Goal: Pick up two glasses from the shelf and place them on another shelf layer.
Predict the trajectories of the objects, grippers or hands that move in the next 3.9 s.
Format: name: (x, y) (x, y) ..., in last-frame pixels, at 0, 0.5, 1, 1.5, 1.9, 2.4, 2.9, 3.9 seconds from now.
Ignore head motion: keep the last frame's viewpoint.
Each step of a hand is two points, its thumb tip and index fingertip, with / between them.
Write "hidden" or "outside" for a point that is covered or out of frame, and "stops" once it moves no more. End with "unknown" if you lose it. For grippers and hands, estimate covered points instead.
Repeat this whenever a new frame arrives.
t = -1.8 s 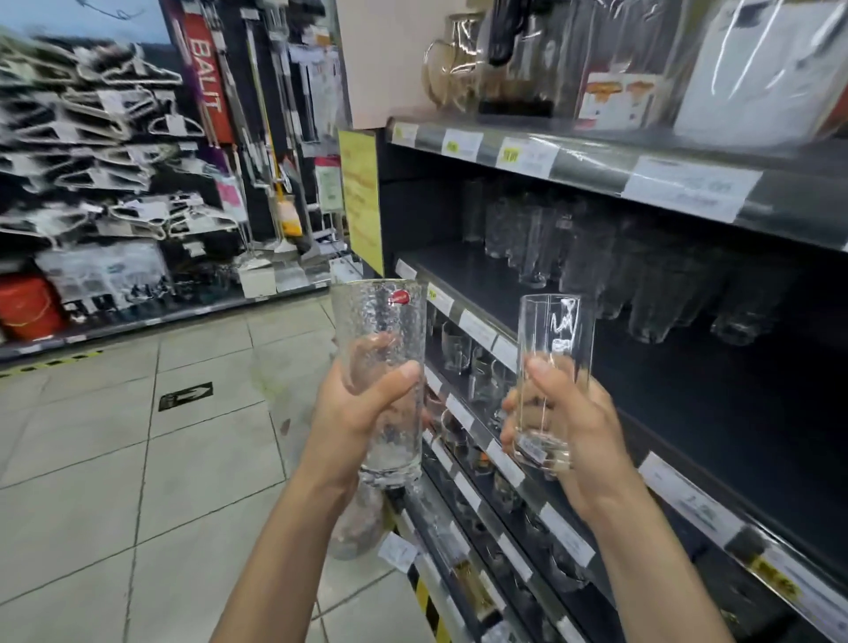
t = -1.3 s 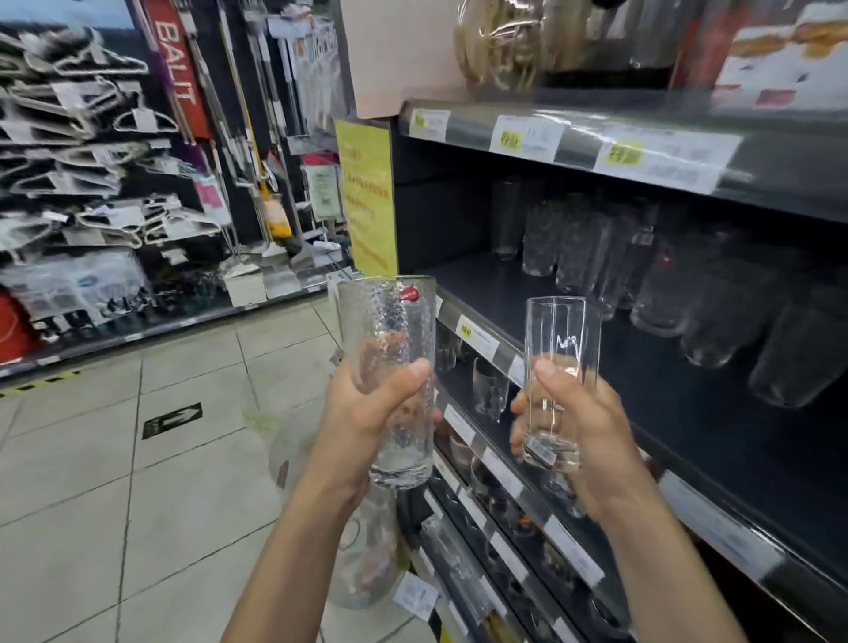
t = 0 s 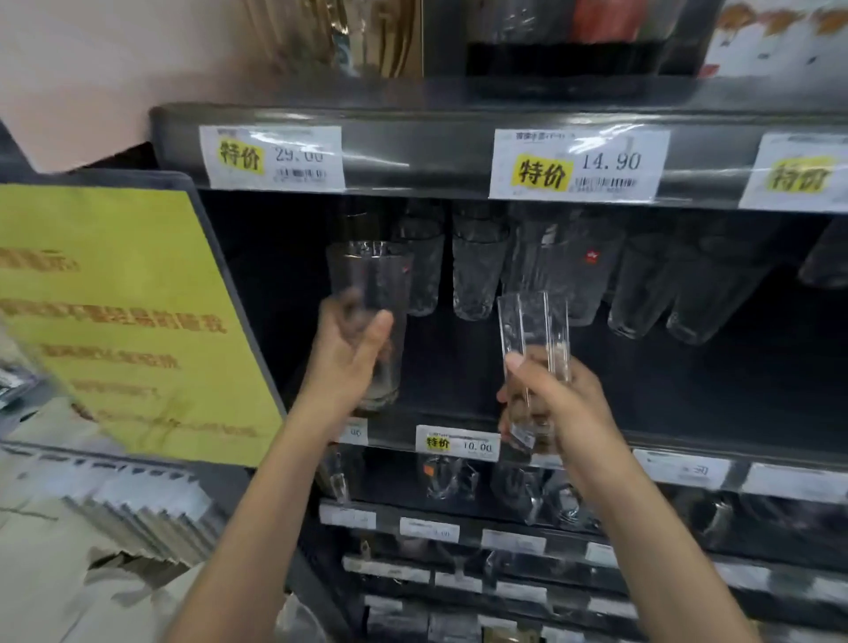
tall hammered gold-rimmed glass: (372, 322) (345, 305) (342, 287) (341, 283) (340, 281) (340, 281) (343, 289) (343, 289)
clear faceted straight glass: (535, 370) (530, 393) (527, 398) (554, 396) (546, 396) (539, 401) (612, 424) outside
left hand: (384, 310)/(364, 295) (362, 309)/(330, 283) (364, 294)/(328, 265) (355, 290)/(324, 265) (353, 290)/(325, 267) (355, 293)/(327, 274) (386, 328)/(357, 312) (758, 401)/(712, 377)
right hand: (501, 354)/(506, 363) (509, 370)/(510, 373) (510, 369)/(508, 374) (537, 362)/(530, 371) (530, 365)/(525, 372) (524, 372)/(518, 383) (583, 396)/(582, 405) outside

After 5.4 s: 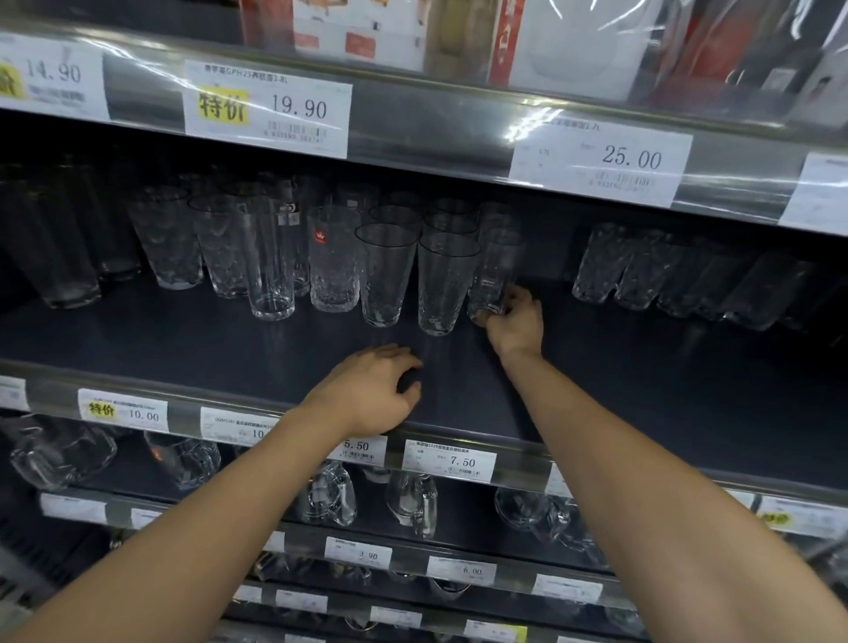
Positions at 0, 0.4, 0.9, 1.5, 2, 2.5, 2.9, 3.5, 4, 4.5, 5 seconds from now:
diamond-patterned gold-rimmed glass: (602, 264) (602, 264) (602, 264) (602, 264) (602, 264) (602, 264) (602, 264) (624, 262) (604, 260) (604, 272) (636, 329)
pebbled gold-rimmed glass: (690, 278) (690, 278) (690, 278) (690, 278) (690, 278) (690, 278) (690, 278) (690, 278) (693, 279) (713, 292) (761, 346)
left hand: (422, 378)/(422, 351) (420, 379)/(424, 351) (419, 379)/(423, 352) (418, 379)/(422, 351) (425, 382)/(429, 374) (647, 370)/(661, 378) (675, 351)/(670, 350) (634, 289)/(609, 276) (623, 272)/(590, 260) (624, 283)/(599, 271) (650, 336)/(639, 323)
right hand: (476, 311)/(503, 290) (477, 310)/(500, 293) (484, 311)/(495, 297) (491, 310)/(500, 305) (527, 389)/(524, 376) (772, 451)/(763, 436) (815, 417)/(813, 416) (697, 305)/(710, 299) (670, 282)/(686, 286) (685, 300)/(706, 300) (738, 360)/(728, 347)

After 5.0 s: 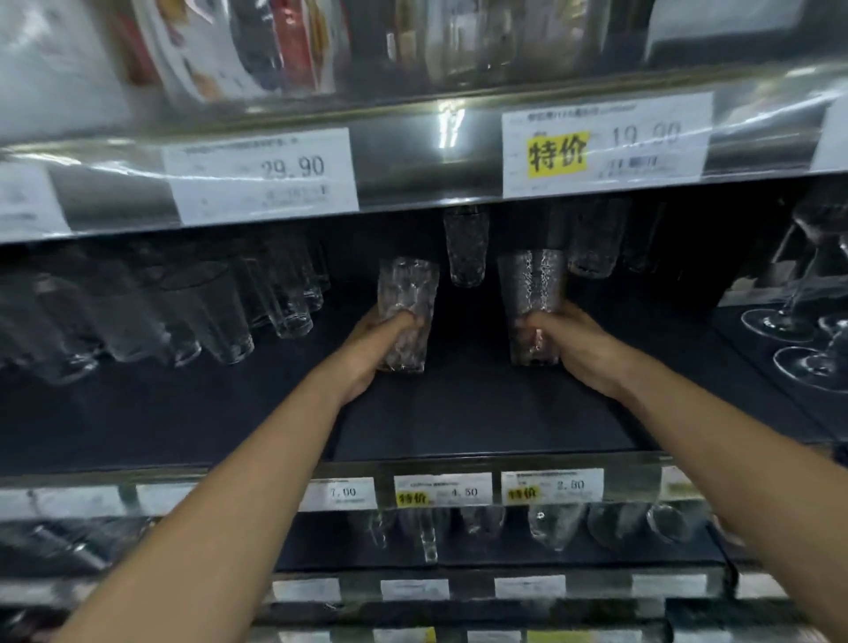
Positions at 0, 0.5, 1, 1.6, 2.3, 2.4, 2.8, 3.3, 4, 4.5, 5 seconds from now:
diamond-patterned gold-rimmed glass: (405, 316) (274, 387) outside outside outside outside outside outside outside stops
pebbled gold-rimmed glass: (533, 306) (417, 363) outside outside outside outside (27, 387) (96, 366) (93, 358) (90, 358) (85, 358)
left hand: (419, 321)/(419, 307) (276, 377)/(311, 376) outside outside outside outside outside outside outside outside outside
right hand: (512, 326)/(513, 312) (403, 334)/(392, 362) outside outside outside outside/(9, 378) (3, 396)/(82, 361) (81, 401)/(140, 365) (92, 395)/(151, 364) (93, 396)/(147, 372) (90, 395)/(145, 369)

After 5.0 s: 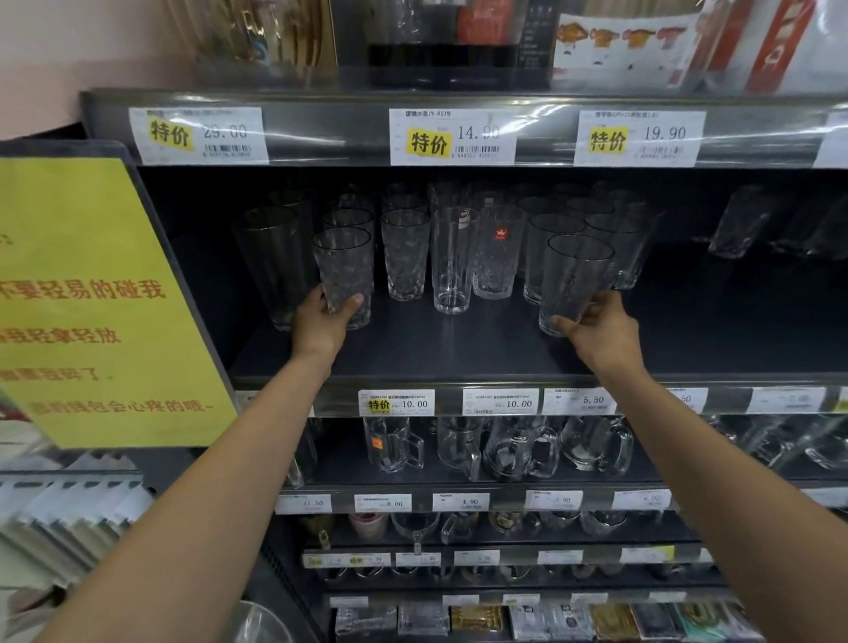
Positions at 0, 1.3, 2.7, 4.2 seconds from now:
left hand: (360, 297)/(343, 279) (432, 320)/(440, 317) outside (755, 228)/(720, 221)
right hand: (550, 318)/(584, 300) (641, 337)/(641, 323) outside outside/(847, 230)

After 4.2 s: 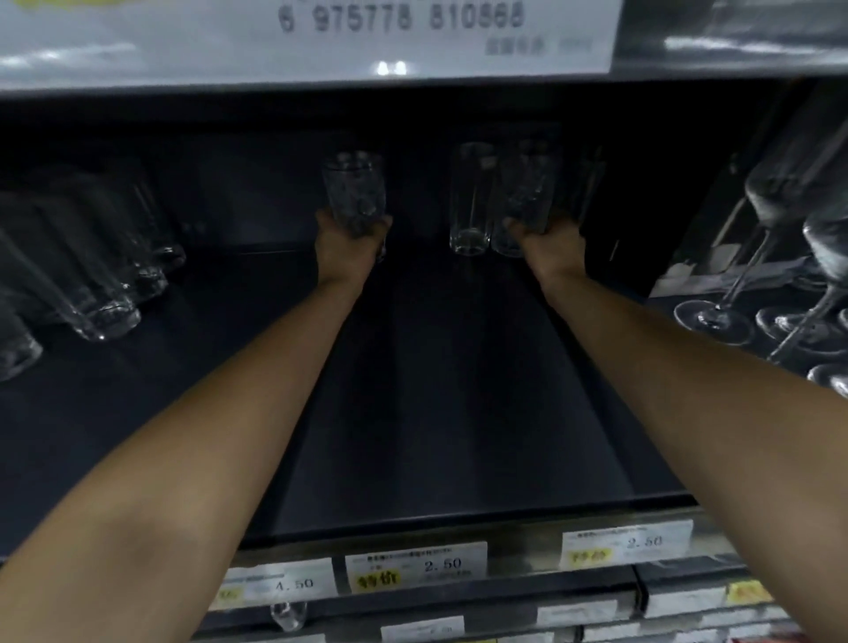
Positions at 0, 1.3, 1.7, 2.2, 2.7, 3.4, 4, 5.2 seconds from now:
diamond-patterned gold-rimmed glass: (356, 203) (324, 337) outside outside outside outside outside outside
bark-textured glass with red sticker: (526, 199) (510, 340) outside hidden hidden outside outside outside
left hand: (386, 218)/(351, 209) (339, 381)/(308, 343) unknown
right hand: (506, 216)/(529, 214) (454, 344)/(496, 310) outside/(211, 611) unknown

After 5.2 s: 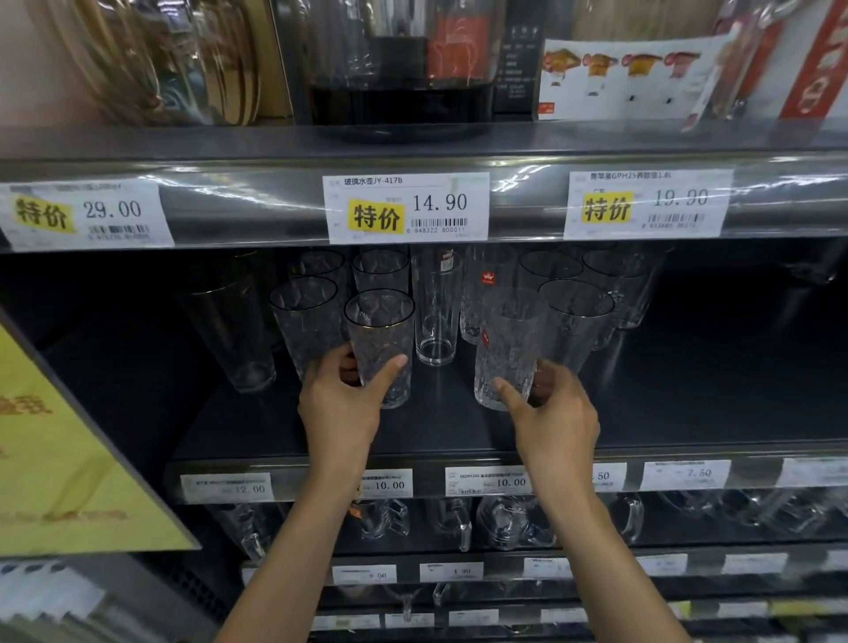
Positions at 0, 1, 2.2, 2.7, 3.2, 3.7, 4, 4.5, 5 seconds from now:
diamond-patterned gold-rimmed glass: (380, 347) (379, 333) (375, 329) (376, 326) (386, 314) (386, 314) hidden hidden hidden
bark-textured glass with red sticker: (507, 350) (500, 333) (500, 326) (500, 325) (504, 325) (504, 325) hidden hidden hidden
left hand: (400, 354)/(364, 351) (379, 354)/(357, 347) (369, 355)/(360, 361) (373, 353)/(366, 359) (487, 409)/(487, 414) (827, 522)/(828, 527) outside outside outside
right hand: (498, 377)/(539, 363) (507, 362)/(514, 378) (507, 355)/(509, 382) (508, 359)/(512, 386) (659, 462)/(648, 453) outside outside outside outside

